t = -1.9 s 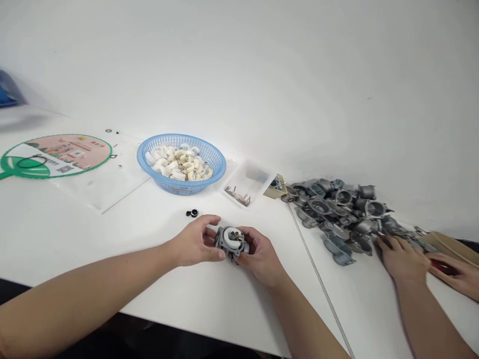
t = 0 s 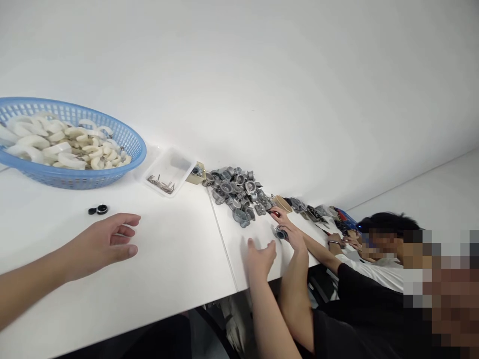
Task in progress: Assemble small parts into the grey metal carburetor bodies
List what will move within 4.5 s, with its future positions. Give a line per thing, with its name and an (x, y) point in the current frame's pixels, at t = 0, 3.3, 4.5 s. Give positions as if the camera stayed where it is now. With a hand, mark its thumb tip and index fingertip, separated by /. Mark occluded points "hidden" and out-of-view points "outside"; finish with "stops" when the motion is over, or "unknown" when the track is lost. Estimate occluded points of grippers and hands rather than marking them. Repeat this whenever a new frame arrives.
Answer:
grey metal carburetor body: hidden outside (141, 213)
left hand: (138, 241)/(136, 221) outside (77, 155)/(84, 150)

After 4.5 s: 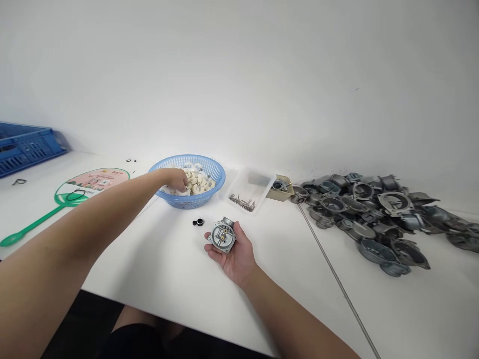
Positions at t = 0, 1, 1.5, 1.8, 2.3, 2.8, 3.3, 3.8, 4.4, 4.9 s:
grey metal carburetor body: (223, 236) (222, 236) (227, 235) (226, 237) (228, 236) (229, 234) (228, 232) (228, 230) (225, 224) (222, 232)
white plastic horseshoe float: hidden hidden (212, 232) (212, 234) (217, 232) (227, 238) (223, 237) (225, 234) (222, 227) (216, 231)
right hand: (232, 220)/(214, 227) (230, 221)/(215, 226) (233, 222)/(218, 225) (233, 223)/(217, 226) (233, 222)/(222, 225) (233, 221)/(224, 225) (234, 221)/(223, 224) (236, 221)/(222, 222) (231, 220)/(222, 222) (237, 235)/(233, 237)

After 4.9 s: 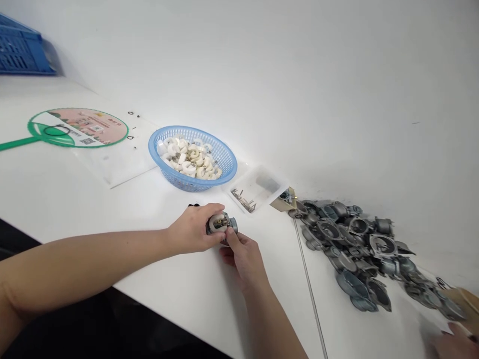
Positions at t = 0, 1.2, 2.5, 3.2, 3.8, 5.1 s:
grey metal carburetor body: (222, 226) (218, 236) (217, 231) (214, 234) stops
white plastic horseshoe float: (218, 224) (217, 228) (216, 230) (214, 230) (214, 231) (212, 234)
left hand: (221, 231)/(226, 208) (219, 238)/(228, 219) (224, 248)/(228, 216) (216, 241)/(225, 216) (215, 242)/(222, 214) (208, 242)/(226, 236)
right hand: (236, 233)/(231, 234) (231, 244)/(231, 242) (229, 237)/(221, 230) (225, 246)/(223, 233) (227, 245)/(233, 225) (227, 239)/(228, 229)

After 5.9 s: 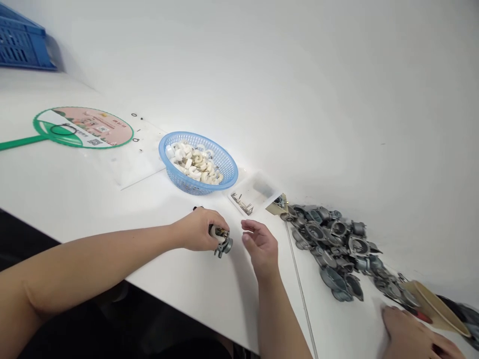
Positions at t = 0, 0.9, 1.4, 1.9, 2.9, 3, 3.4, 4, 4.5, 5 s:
thin metal hinge pin: hidden hidden hidden hidden hidden hidden hidden (239, 250) (229, 249) (226, 244)
right hand: (243, 234)/(244, 222) (237, 237)/(237, 225) (251, 204)/(249, 200) (245, 203)/(242, 198) (245, 202)/(241, 197) (247, 201)/(243, 198) (263, 200)/(258, 198) (239, 254)/(240, 254) (231, 249)/(233, 251) (231, 243)/(232, 247)

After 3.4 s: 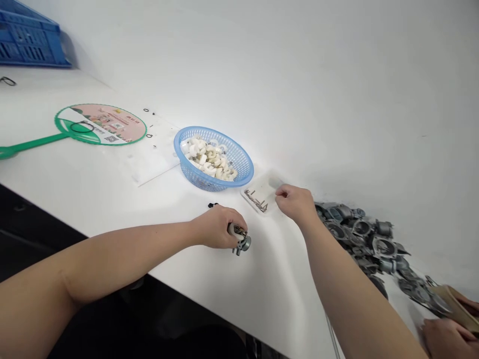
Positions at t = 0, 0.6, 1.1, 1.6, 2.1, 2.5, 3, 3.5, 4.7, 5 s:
thin metal hinge pin: hidden (259, 250) (248, 249) (245, 244) (245, 244) (245, 240) (246, 240) hidden hidden hidden
left hand: (234, 239)/(248, 235) (236, 238)/(251, 236) (237, 239)/(251, 237) (238, 240)/(251, 238) (239, 242)/(251, 240) (239, 240)/(252, 237) (238, 240)/(252, 224) (240, 242)/(251, 224) (237, 239)/(248, 219) (236, 238)/(248, 219)
right hand: (281, 198)/(275, 196) (260, 255)/(261, 254) (251, 249)/(252, 251) (250, 243)/(250, 247) (250, 243)/(252, 247) (247, 241)/(252, 243) (247, 244)/(245, 242) (245, 239)/(247, 227) (241, 239)/(242, 232) (242, 237)/(243, 232)

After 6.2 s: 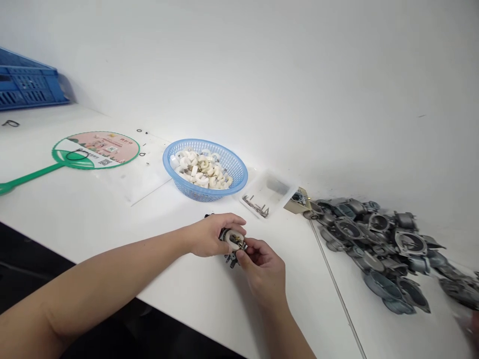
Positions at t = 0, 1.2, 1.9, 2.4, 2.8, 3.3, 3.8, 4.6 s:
right hand: (238, 248)/(241, 241) (237, 257)/(246, 234) (239, 249)/(246, 233) (242, 248)/(248, 235) (241, 251)/(253, 229) (229, 257)/(242, 226) stops

